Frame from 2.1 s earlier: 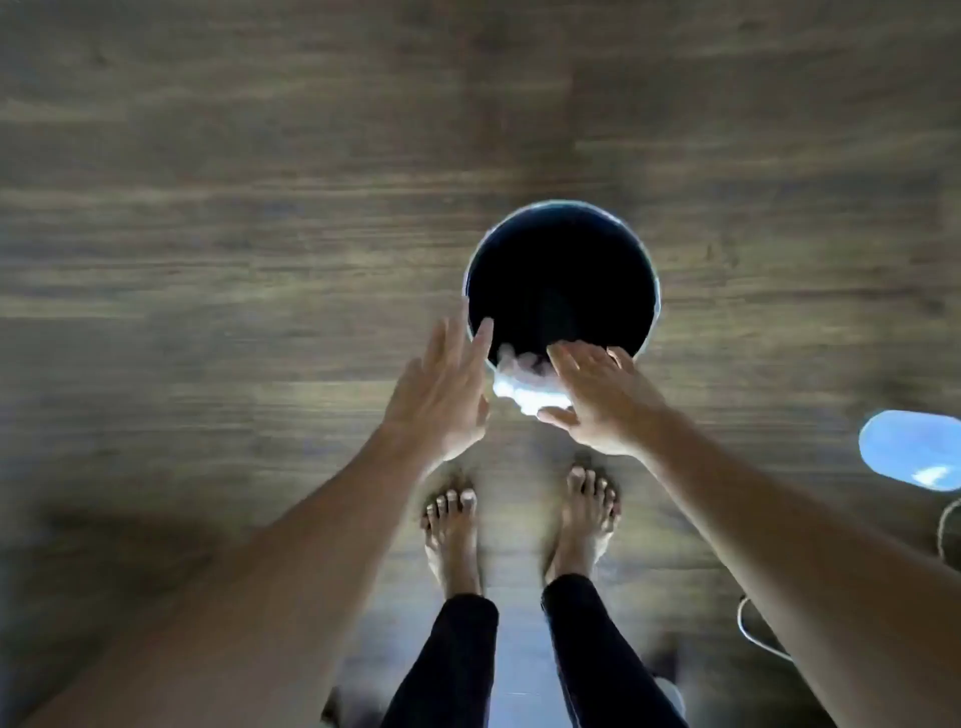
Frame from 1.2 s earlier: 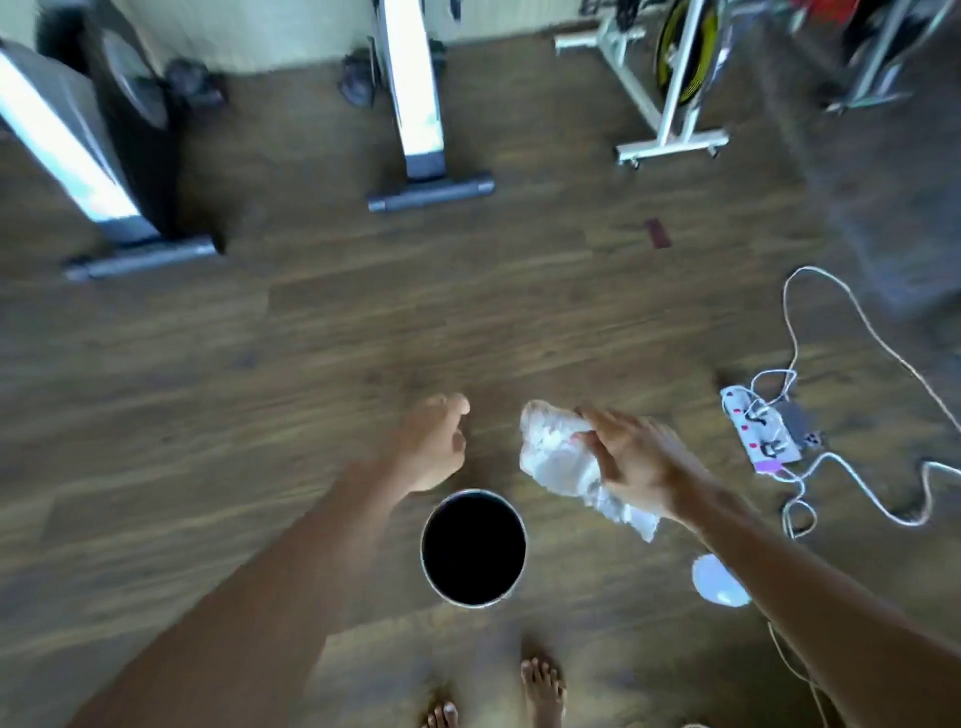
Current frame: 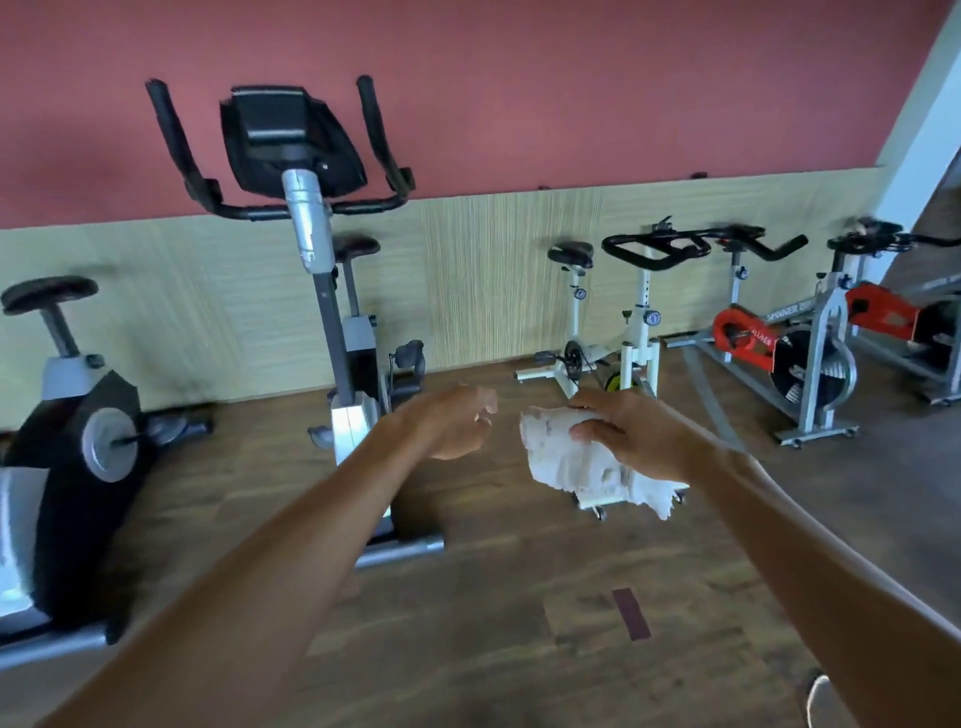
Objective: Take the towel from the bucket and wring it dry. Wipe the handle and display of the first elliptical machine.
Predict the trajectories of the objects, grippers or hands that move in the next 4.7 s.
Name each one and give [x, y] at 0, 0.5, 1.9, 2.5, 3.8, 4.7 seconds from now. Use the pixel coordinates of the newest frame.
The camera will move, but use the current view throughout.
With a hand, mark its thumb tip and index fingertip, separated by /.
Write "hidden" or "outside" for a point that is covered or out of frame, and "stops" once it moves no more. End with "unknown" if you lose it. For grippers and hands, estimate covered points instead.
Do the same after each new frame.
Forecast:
white towel: [583, 459] [532, 306] [470, 196] [418, 182] [377, 111] [369, 97]
left hand: [483, 419]/[493, 405] [479, 301]/[484, 298] [465, 190]/[457, 194] [417, 176]/[417, 184] [389, 91]/[377, 84] [381, 56]/[370, 89]
right hand: [579, 430]/[573, 424] [531, 291]/[525, 289] [472, 198]/[468, 195] [414, 169]/[409, 178] [395, 108]/[366, 98] [386, 85]/[363, 79]

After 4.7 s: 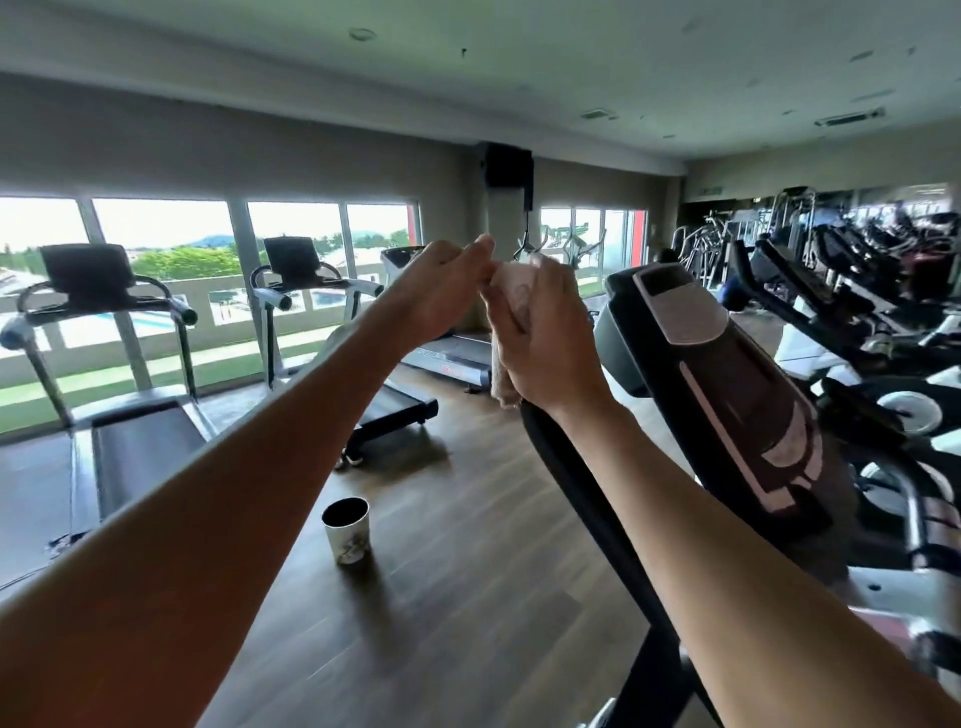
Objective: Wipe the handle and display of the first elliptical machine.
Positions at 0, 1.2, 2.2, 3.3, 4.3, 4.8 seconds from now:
white towel: [510, 308] [540, 427] [552, 440] [573, 449] [767, 527] [777, 701]
left hand: [501, 230]/[505, 294] [509, 267]/[508, 285] [521, 313]/[509, 248] [526, 375]/[548, 310] [581, 405]/[588, 347] [611, 458]/[593, 431]
right hand: [488, 292]/[519, 275] [518, 429]/[543, 410] [534, 429]/[552, 416] [553, 440]/[575, 418] [726, 510]/[742, 465] [764, 713]/[761, 543]

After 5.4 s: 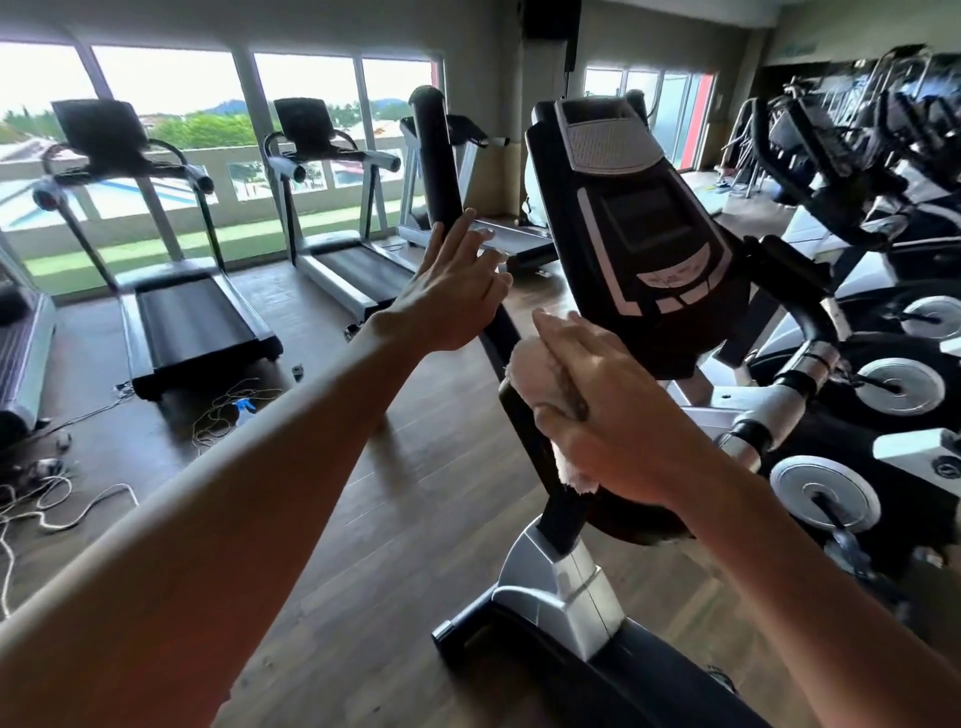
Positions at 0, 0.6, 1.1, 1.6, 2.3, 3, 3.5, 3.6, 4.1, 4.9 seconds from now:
white towel: [541, 386] [508, 370] [509, 358] [699, 477] [632, 527] [625, 517] [672, 496] [659, 496] [728, 449] [730, 433]
left hand: [500, 274]/[496, 261] [499, 280]/[495, 260] [499, 280]/[493, 265] [513, 265]/[502, 264] [579, 348]/[552, 364] [588, 356]/[548, 357] [603, 365]/[551, 344] [603, 366]/[553, 343] [683, 352]/[659, 284] [663, 353]/[630, 289]
right hand: [532, 403]/[539, 298] [493, 359]/[509, 294] [500, 344]/[531, 280] [668, 494]/[702, 394] [599, 551]/[656, 421] [590, 518]/[649, 429] [647, 542]/[663, 448] [616, 531]/[639, 455] [734, 444]/[716, 395] [733, 442]/[713, 425]

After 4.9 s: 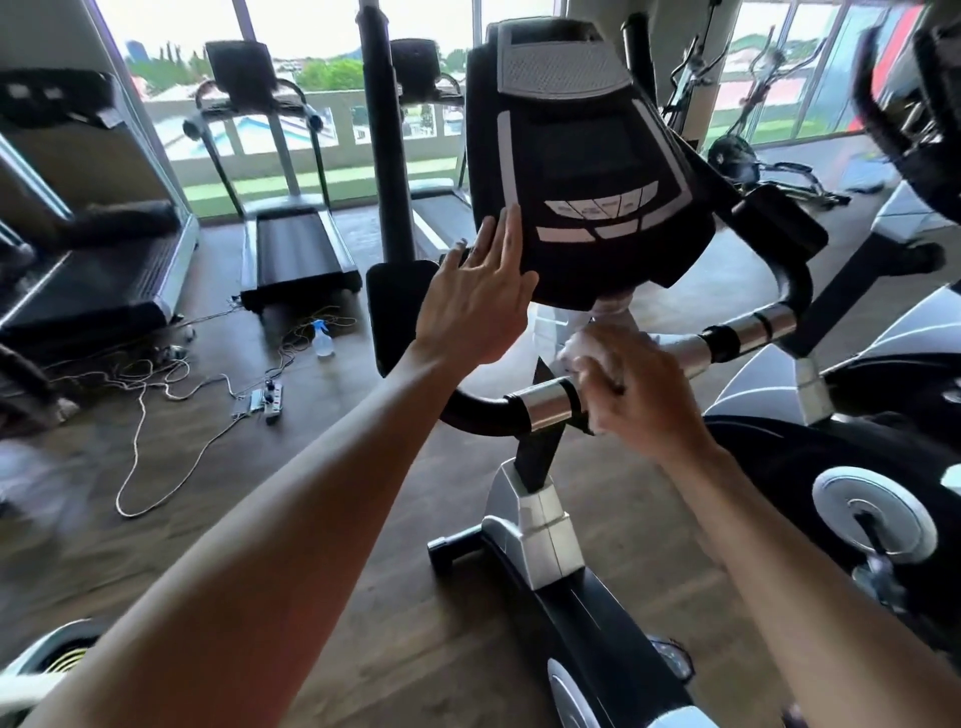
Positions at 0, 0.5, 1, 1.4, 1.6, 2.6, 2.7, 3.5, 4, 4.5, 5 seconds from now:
white towel: [583, 357] [592, 357] [546, 367] [468, 387] [465, 386] [565, 367] [614, 364] [618, 335] [613, 318] [599, 324] [625, 313]
left hand: [527, 271]/[508, 208] [528, 269]/[510, 207] [474, 274]/[458, 233] [445, 261]/[437, 240] [448, 261]/[417, 235] [500, 308]/[455, 250] [528, 304]/[499, 238] [616, 227]/[605, 173] stops
right hand: [578, 364]/[572, 349] [596, 359]/[593, 331] [543, 369]/[547, 336] [459, 398]/[471, 368] [462, 394]/[474, 373] [557, 372]/[560, 351] [607, 359]/[615, 339] [617, 333]/[621, 344] [616, 323]/[612, 337] [593, 313]/[618, 300] [614, 301]/[621, 317]

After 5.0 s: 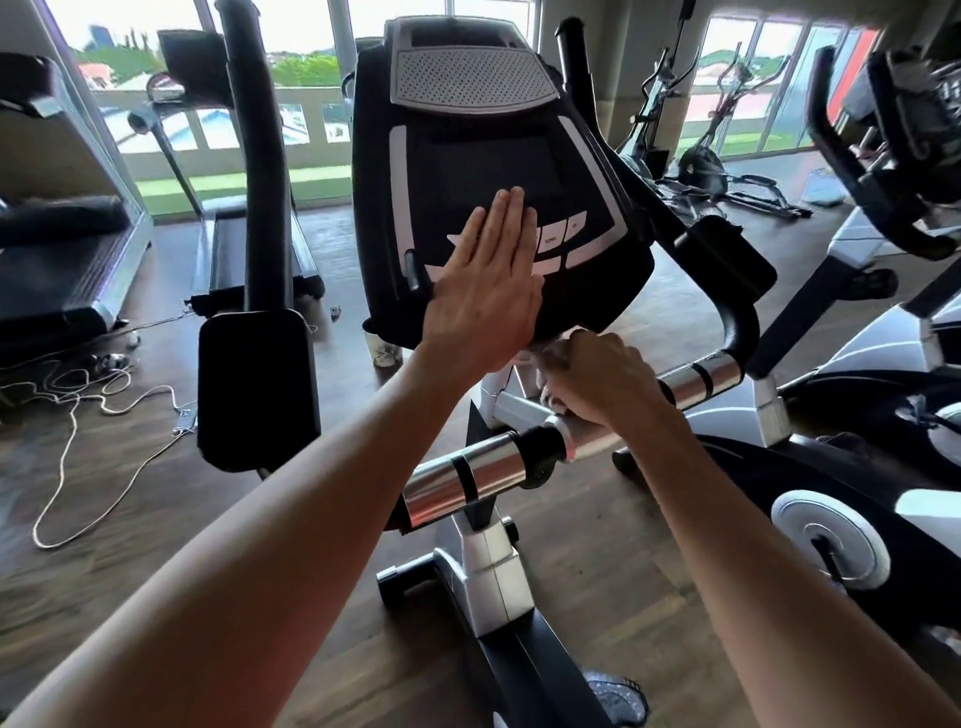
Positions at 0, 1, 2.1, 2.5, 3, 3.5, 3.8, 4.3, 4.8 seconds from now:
white towel: [550, 363] [533, 374] [610, 379] [565, 385] [547, 378] [554, 386] [532, 409] [610, 410] [596, 385]
right hand: [535, 350]/[546, 366] [532, 367]/[534, 386] [602, 373]/[599, 346] [563, 361]/[581, 378] [548, 369]/[561, 386] [550, 379]/[563, 391] [511, 407]/[549, 425] [596, 376]/[610, 407] [596, 348]/[603, 378]

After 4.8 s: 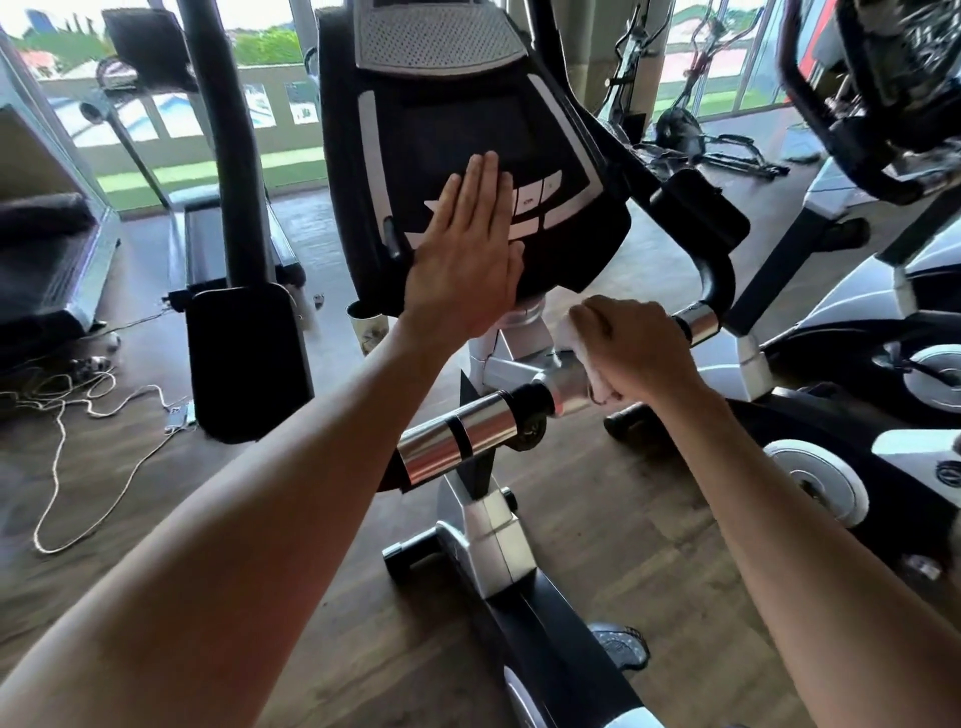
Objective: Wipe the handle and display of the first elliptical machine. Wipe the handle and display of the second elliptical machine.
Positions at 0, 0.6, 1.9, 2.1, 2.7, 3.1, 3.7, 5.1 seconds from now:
white towel: [580, 342] [509, 385] [34, 429] [52, 371] [204, 244] [318, 191] [492, 171] [870, 256]
left hand: [515, 233]/[495, 168] [500, 291]/[493, 231] outside outside/[9, 377] [181, 241]/[183, 249] [299, 185]/[303, 195] [497, 162]/[500, 170] [913, 280]/[927, 298]
right hand: [578, 306]/[586, 336] [498, 386]/[505, 368] outside/[13, 409] [22, 351]/[30, 352] [192, 227]/[201, 229] [309, 175]/[321, 180] [493, 154]/[506, 162] [895, 243]/[913, 246]

